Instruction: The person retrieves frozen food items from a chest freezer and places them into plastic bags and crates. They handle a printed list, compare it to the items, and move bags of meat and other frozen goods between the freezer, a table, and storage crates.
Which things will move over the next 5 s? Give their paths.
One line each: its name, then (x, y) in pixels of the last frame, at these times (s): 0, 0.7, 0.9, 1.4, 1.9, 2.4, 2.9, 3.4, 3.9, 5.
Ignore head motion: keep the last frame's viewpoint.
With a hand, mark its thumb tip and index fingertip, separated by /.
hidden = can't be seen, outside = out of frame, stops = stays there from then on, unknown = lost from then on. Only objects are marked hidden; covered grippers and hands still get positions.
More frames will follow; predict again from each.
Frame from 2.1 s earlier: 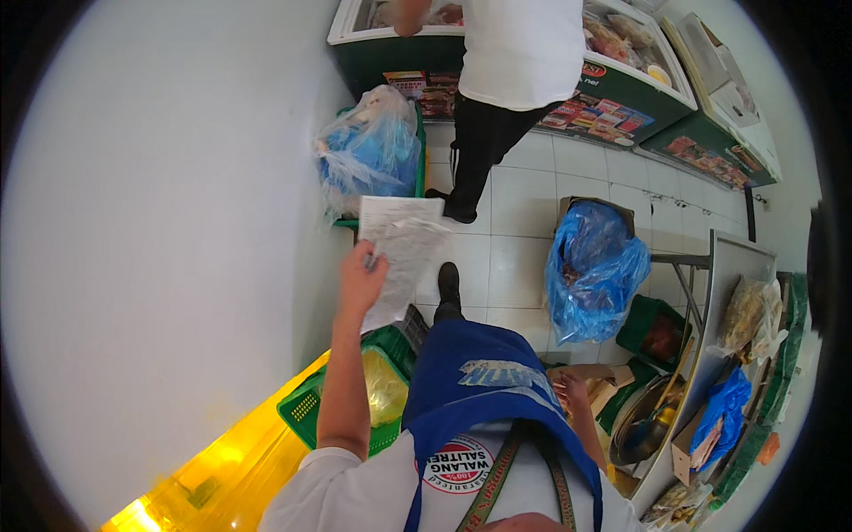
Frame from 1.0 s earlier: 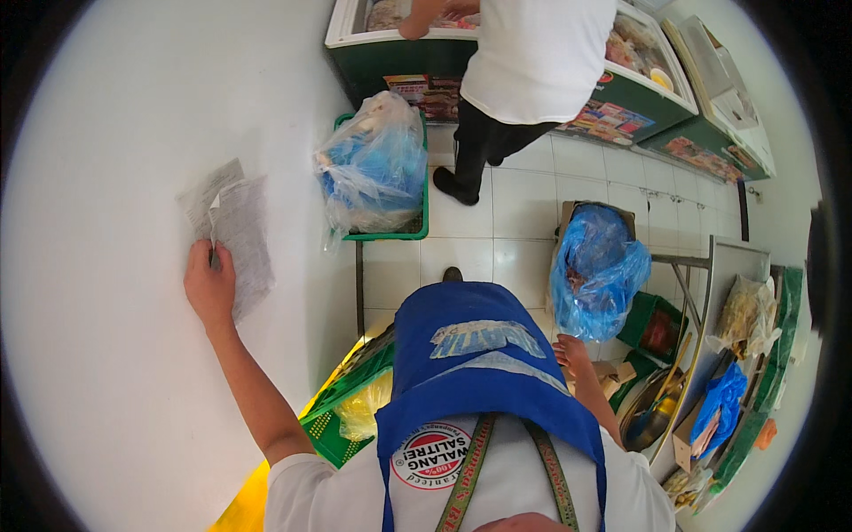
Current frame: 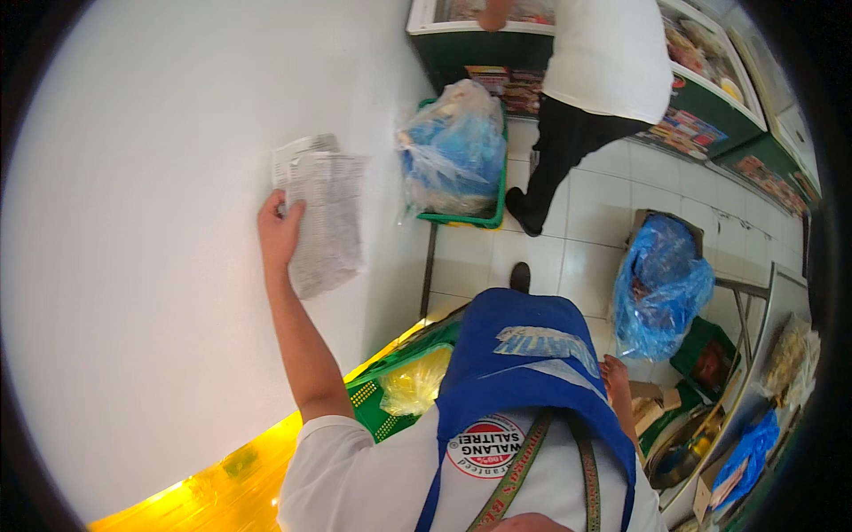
printed paper sheets: (324, 215) (339, 239) (387, 226) (460, 201) (574, 251) (651, 298) (701, 343) stops
blue plastic box liner: (748, 455) (748, 455) (748, 455) (748, 455) (748, 455) (758, 458) (736, 473) (731, 494) (726, 493) (691, 497)
cardboard box of meat: (719, 485) (719, 485) (719, 485) (719, 485) (719, 485) (719, 485) (719, 485) (749, 474) (737, 473) (700, 476)
left hand: (299, 203)/(294, 204) (300, 216)/(289, 208) (372, 198)/(356, 188) (452, 182)/(445, 175) (573, 234)/(571, 224) (655, 288)/(654, 280) (704, 338)/(707, 332) (709, 333)/(712, 327) (704, 338)/(706, 333) (694, 357)/(692, 347)
right hand: (608, 357)/(604, 354) (605, 343)/(605, 339) (609, 348)/(611, 341) (561, 418)/(558, 416) (618, 420)/(624, 416) (747, 422)/(767, 430) (725, 492)/(731, 494) (742, 467)/(742, 471) (709, 470)/(708, 471) (704, 503)/(704, 507)

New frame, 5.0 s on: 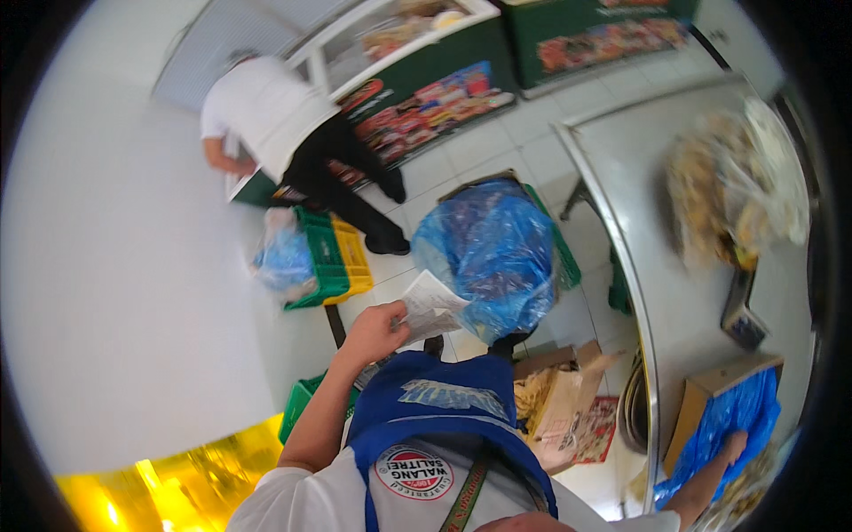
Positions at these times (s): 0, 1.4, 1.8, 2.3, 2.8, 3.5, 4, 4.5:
printed paper sheets: (429, 309) (173, 297) (190, 310) (191, 302) stops
left hand: (401, 333)/(394, 325) (164, 310)/(162, 310) (177, 326)/(174, 329) (179, 309)/(174, 311) (176, 311)/(172, 313) (171, 310)/(168, 313) (173, 303)/(171, 305) (170, 297)/(168, 297)
right hand: (750, 429)/(755, 432) (291, 272)/(291, 267) (290, 268)/(291, 266) (280, 278)/(274, 265) (293, 281)/(286, 271) (302, 267)/(303, 262) (416, 353)/(419, 355) (405, 381)/(414, 374)

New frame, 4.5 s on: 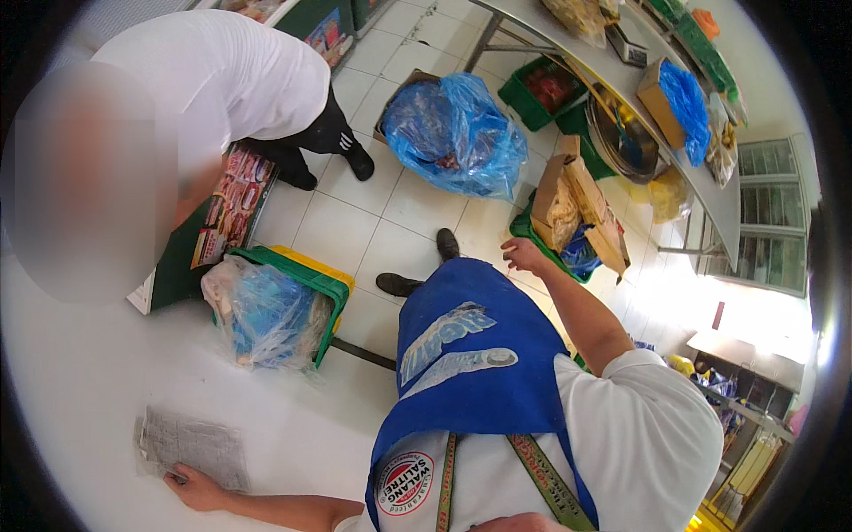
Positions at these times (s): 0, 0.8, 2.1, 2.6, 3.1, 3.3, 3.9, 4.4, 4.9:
printed paper sheets: (194, 448) (519, 262) (572, 322) (585, 366) (618, 400) (642, 389) (659, 356) (671, 292) (677, 273)
blue plastic box liner: (684, 109) (684, 109) (690, 116) (670, 100) (665, 95) (668, 98) (668, 104) (669, 103) (697, 106)
cardboard box of meat: (664, 102) (664, 102) (664, 102) (664, 102) (664, 102) (664, 102) (656, 102) (674, 103) (682, 109)
left hand: (174, 465)/(171, 469) (523, 286)/(515, 287) (572, 332)/(566, 340) (591, 381)/(586, 385) (624, 398)/(623, 402) (645, 393)/(643, 396) (662, 355)/(661, 358) (676, 299)/(675, 302) (681, 279)/(680, 284)
right hand: (505, 258)/(501, 251) (586, 265)/(581, 266) (679, 101)/(690, 95) (651, 109)/(655, 100) (646, 94)/(650, 84) (641, 96)/(646, 84) (642, 104)/(648, 90) (658, 118)/(649, 101) (702, 131)/(702, 123)

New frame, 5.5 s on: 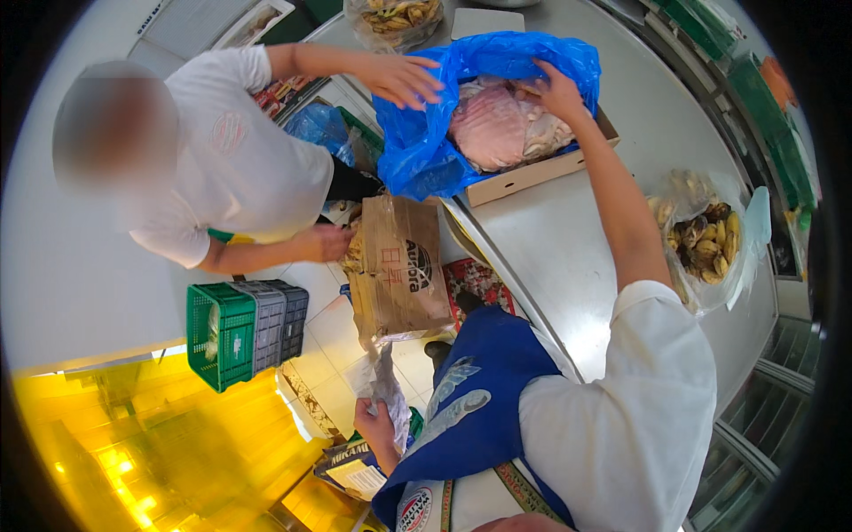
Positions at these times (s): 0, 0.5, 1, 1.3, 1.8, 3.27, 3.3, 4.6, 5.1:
printed paper sheets: (381, 388) (383, 364) (374, 351) (385, 358) (385, 361) (378, 373) (378, 370) (354, 413) (320, 417)
left hand: (379, 400)/(374, 405) (375, 383)/(370, 386) (374, 370)/(368, 372) (383, 376)/(376, 379) (389, 376)/(383, 379) (387, 384)/(382, 389) (387, 384)/(381, 388) (369, 427)/(367, 431) (337, 434)/(336, 437)
right hand: (538, 79)/(536, 59) (565, 119)/(570, 98) (508, 151)/(511, 137) (512, 148)/(518, 132) (514, 148)/(521, 132) (518, 151)/(521, 136) (519, 151)/(522, 136) (529, 129)/(533, 114) (512, 148)/(517, 132)

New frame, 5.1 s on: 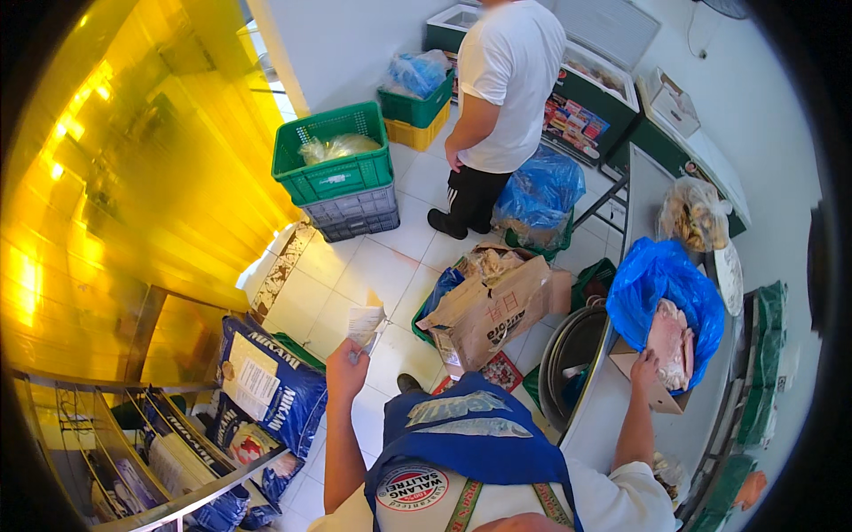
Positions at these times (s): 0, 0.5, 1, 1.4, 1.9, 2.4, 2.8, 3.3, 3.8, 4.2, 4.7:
printed paper sheets: (366, 327) (304, 356) (281, 368) (306, 351) (310, 373) (325, 353) (331, 355) (346, 361) (338, 360) (332, 365) (339, 363)
left hand: (359, 356)/(353, 356) (310, 379)/(305, 380) (297, 389)/(293, 391) (314, 378)/(309, 379) (319, 400)/(313, 401) (335, 383)/(329, 384) (342, 385)/(335, 385) (349, 385)/(342, 385) (347, 389)/(341, 389) stops
right hand: (639, 349)/(647, 346) (620, 349)/(642, 343) (616, 345)/(636, 338) (625, 347)/(631, 341) (625, 354)/(630, 350) stops

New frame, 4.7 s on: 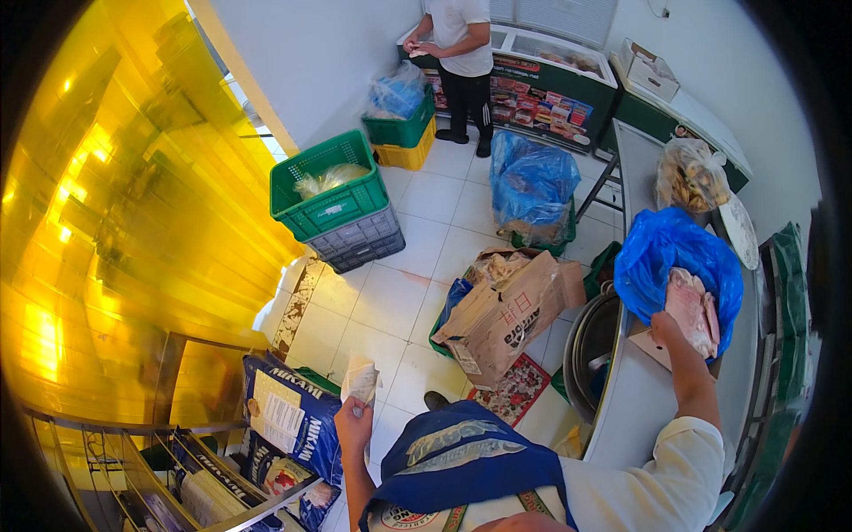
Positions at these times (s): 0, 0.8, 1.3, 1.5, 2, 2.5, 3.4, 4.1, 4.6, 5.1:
printed paper sheets: (359, 382) (356, 378) (355, 374) (352, 373) (351, 376) (349, 383) (522, 350) (545, 331) (558, 339) (554, 352)
left hand: (367, 408)/(360, 409) (365, 405)/(359, 406) (364, 400)/(358, 402) (364, 399)/(358, 402) (361, 403)/(356, 404) (352, 394)/(346, 397) (520, 331)/(528, 305) (507, 332)/(503, 315) (525, 336)/(519, 320) (527, 359)/(525, 342)
right hand: (651, 336)/(657, 332) (651, 337)/(657, 334) (652, 337)/(657, 334) (651, 338)/(656, 334) (651, 337)/(656, 334) (654, 337)/(658, 333) (532, 326)/(513, 322) (582, 325)/(578, 307) (601, 326)/(596, 320) (597, 332)/(589, 318)

